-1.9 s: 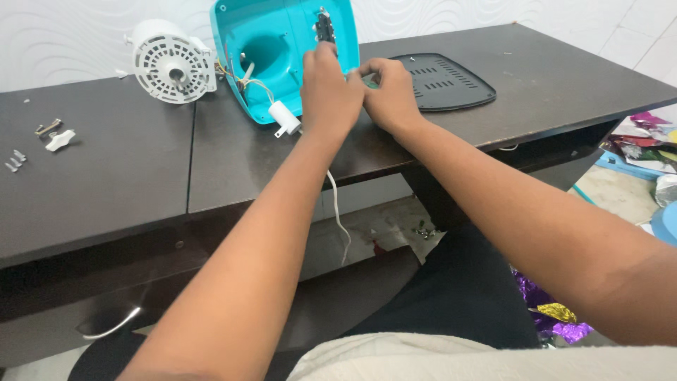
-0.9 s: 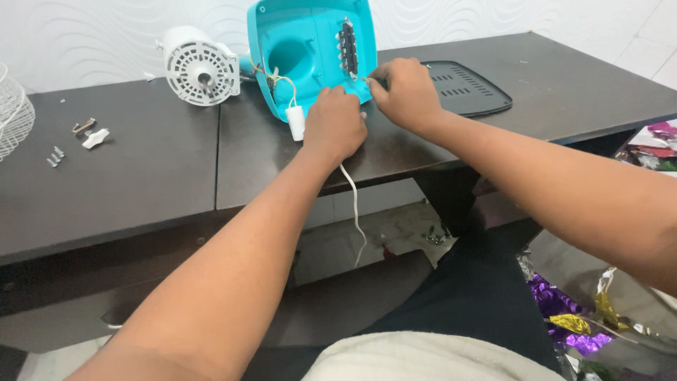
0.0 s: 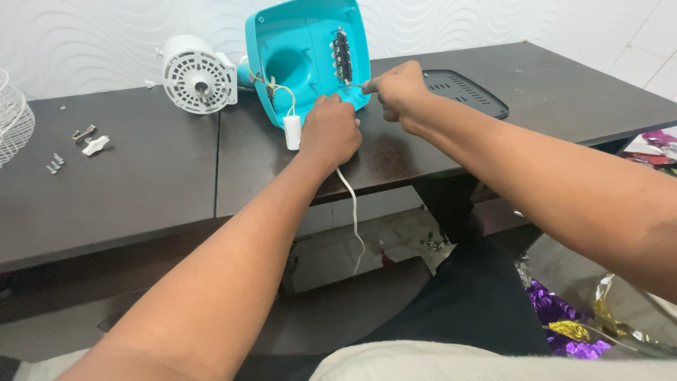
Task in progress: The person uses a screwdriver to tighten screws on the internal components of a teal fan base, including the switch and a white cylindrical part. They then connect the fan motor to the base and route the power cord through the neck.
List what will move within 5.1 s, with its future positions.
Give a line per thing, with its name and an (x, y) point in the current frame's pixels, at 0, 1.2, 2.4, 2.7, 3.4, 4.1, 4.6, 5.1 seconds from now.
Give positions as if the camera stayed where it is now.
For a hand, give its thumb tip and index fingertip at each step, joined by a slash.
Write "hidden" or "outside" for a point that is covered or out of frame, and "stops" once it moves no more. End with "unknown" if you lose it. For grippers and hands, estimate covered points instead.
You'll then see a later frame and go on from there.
teal fan base: (308, 57) (303, 62) (273, 64) (268, 74) (288, 73) (286, 85) (269, 115) (265, 124)
white fan motor: (198, 75) (198, 75) (198, 75) (198, 75) (198, 75) (138, 42) (127, 44) (147, 45)
green screwdriver: (369, 86) (385, 62) (369, 59) (367, 69) (369, 27) (367, 57) (336, 112) (339, 124)
left hand: (355, 125)/(348, 124) (256, 68)/(239, 54) (205, 90)/(182, 63) (205, 113)/(178, 85) (140, 38)/(128, 58) (146, 45)/(112, 59) (142, 54)/(103, 61) (166, 62)/(120, 59)
right hand: (365, 87)/(372, 93) (366, 71)/(363, 65) (342, 98)/(350, 71) (341, 106)/(345, 76) (347, 75)/(344, 50) (348, 87)/(352, 70) (339, 135)/(331, 108) (331, 178)/(314, 114)

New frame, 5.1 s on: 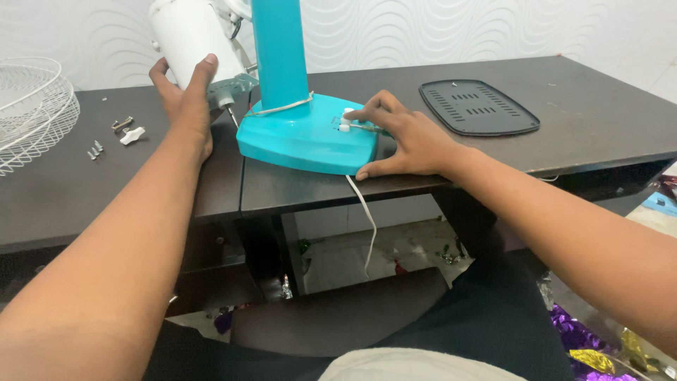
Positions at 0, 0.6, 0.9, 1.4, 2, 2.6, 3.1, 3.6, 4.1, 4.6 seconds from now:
teal fan base: (303, 127) (303, 127) (303, 127) (303, 127) (303, 127) (303, 127) (298, 120) (315, 99) (325, 74) (341, 78)
white fan motor: (198, 48) (199, 50) (204, 52) (203, 51) (203, 48) (195, 57) (210, 65) (209, 76) (191, 94) (200, 96)
green screwdriver: (372, 129) (368, 124) (373, 120) (367, 120) (366, 123) (379, 121) (377, 130) (394, 114) (408, 13) (413, 35)
left hand: (211, 64)/(168, 59) (210, 65)/(170, 59) (214, 63)/(173, 57) (213, 65)/(173, 58) (212, 64)/(173, 61) (212, 67)/(169, 63) (220, 67)/(160, 59) (201, 66)/(205, 85) (199, 79)/(190, 105) (230, 40)/(209, 11)
right hand: (361, 182)/(348, 118) (362, 183)/(350, 112) (355, 163)/(353, 110) (350, 149)/(352, 116) (353, 166)/(349, 117) (371, 175)/(350, 101) (361, 168)/(347, 123) (385, 112)/(377, 79) (382, 24)/(381, 30) (387, 46)/(390, 59)

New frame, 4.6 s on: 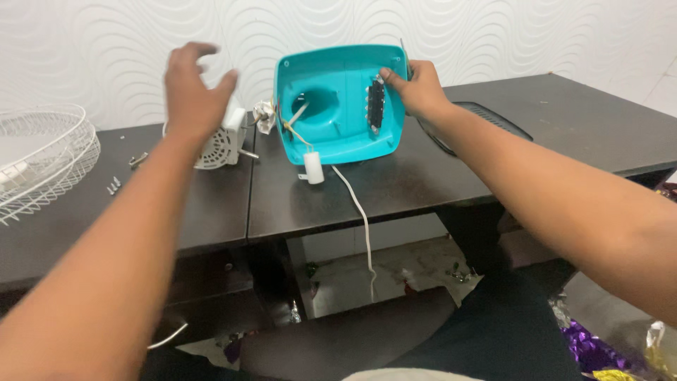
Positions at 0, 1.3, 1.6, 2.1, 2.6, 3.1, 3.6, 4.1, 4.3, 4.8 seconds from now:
white cylindrical capacitor: (313, 167) (318, 162) (334, 141) (341, 119) (348, 108) (344, 100) (333, 103) (339, 99) (337, 100) (331, 92)
green screwdriver: (406, 61) (334, 138) (349, 122) (370, 109) (381, 104) (396, 97) (366, 82) (375, 89) (386, 85) (381, 87)
left hand: (234, 74)/(214, 50) (282, 111)/(273, 114) (268, 107)/(265, 112) (307, 124)/(301, 102) (339, 129)/(344, 95) (304, 105)/(284, 77) (302, 111)/(275, 78) (333, 112)/(344, 84) (342, 118)/(330, 69) (334, 111)/(334, 86)
right hand: (382, 72)/(385, 84) (312, 168)/(326, 155) (324, 145)/(328, 135) (338, 128)/(342, 117) (345, 118)/(350, 104) (357, 111)/(358, 97) (348, 100)/(340, 90) (346, 99)/(358, 84) (355, 90)/(366, 71) (352, 99)/(355, 84)

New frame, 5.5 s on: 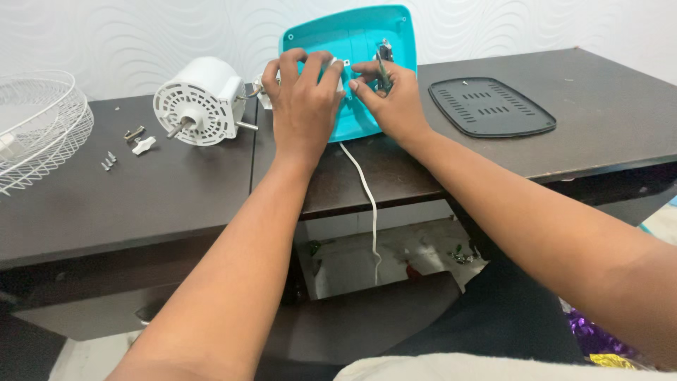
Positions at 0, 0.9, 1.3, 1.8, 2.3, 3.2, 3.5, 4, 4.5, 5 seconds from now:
green screwdriver: (383, 74) (380, 80) (371, 84) (369, 86) (372, 87) (380, 79) (382, 79) (488, 26) (473, 71) (467, 75)
small silver screw: (464, 83) (464, 83) (464, 83) (464, 83) (464, 83) (464, 83) (464, 83) (464, 83) (439, 82) (414, 81)
left hand: (338, 93)/(339, 63) (340, 96)/(343, 67) (327, 99)/(336, 72) stops
right hand: (354, 86)/(356, 72) (350, 91)/(352, 77) (344, 106)/(348, 95) (344, 108)/(347, 98) (344, 107)/(348, 98) (350, 95)/(355, 91) (350, 95)/(355, 90) (474, 12)/(467, 18) (465, 87)/(473, 79) (462, 88)/(467, 84)

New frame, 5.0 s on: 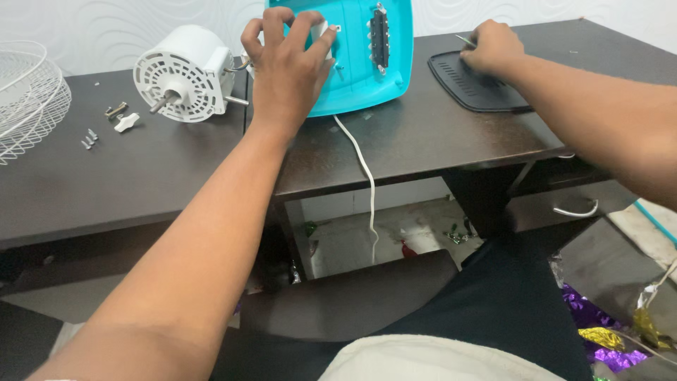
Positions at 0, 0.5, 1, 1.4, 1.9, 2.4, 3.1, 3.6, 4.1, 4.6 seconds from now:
green screwdriver: (469, 41) (421, 32) (379, 62) (390, 56) (401, 6) (383, 31) stops
small silver screw: (416, 46) (387, 43) (351, 80) (355, 75) (358, 5) (345, 32) (339, 32) (340, 30) (339, 28) hidden
left hand: (323, 65)/(329, 35) (323, 64)/(330, 33) (323, 62)/(328, 31) (323, 63)/(329, 34) (327, 63)/(332, 32) (323, 64)/(325, 24) (323, 63)/(326, 23) (323, 61)/(330, 24) (296, 24)/(263, 13) (284, 29)/(274, 31)
right hand: (463, 56)/(469, 52) (390, 45)/(391, 48) (355, 84)/(355, 79) (356, 83)/(358, 77) (361, 14)/(365, 5) (347, 37)/(352, 36) (344, 38)/(350, 35) (343, 37)/(349, 34) (342, 31)/(349, 24) (344, 27)/(356, 24)

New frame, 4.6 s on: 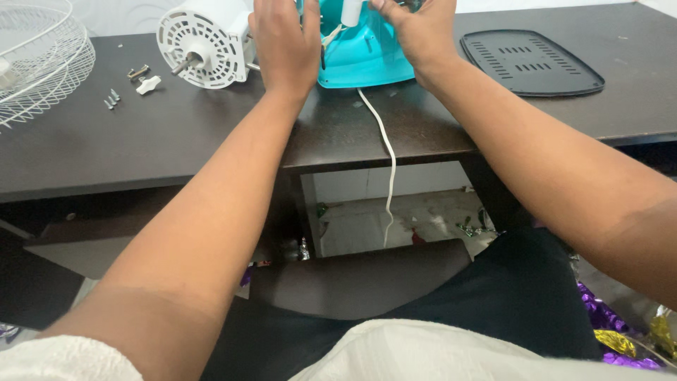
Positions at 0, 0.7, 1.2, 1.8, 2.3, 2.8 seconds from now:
left hand: outside (359, 14)/outside (352, 14)/(361, 2) (350, 15)/(361, 2) (357, 12)/outside (356, 13)/outside
right hand: outside outside outside outside (420, 26)/(417, 4) (410, 1)/outside

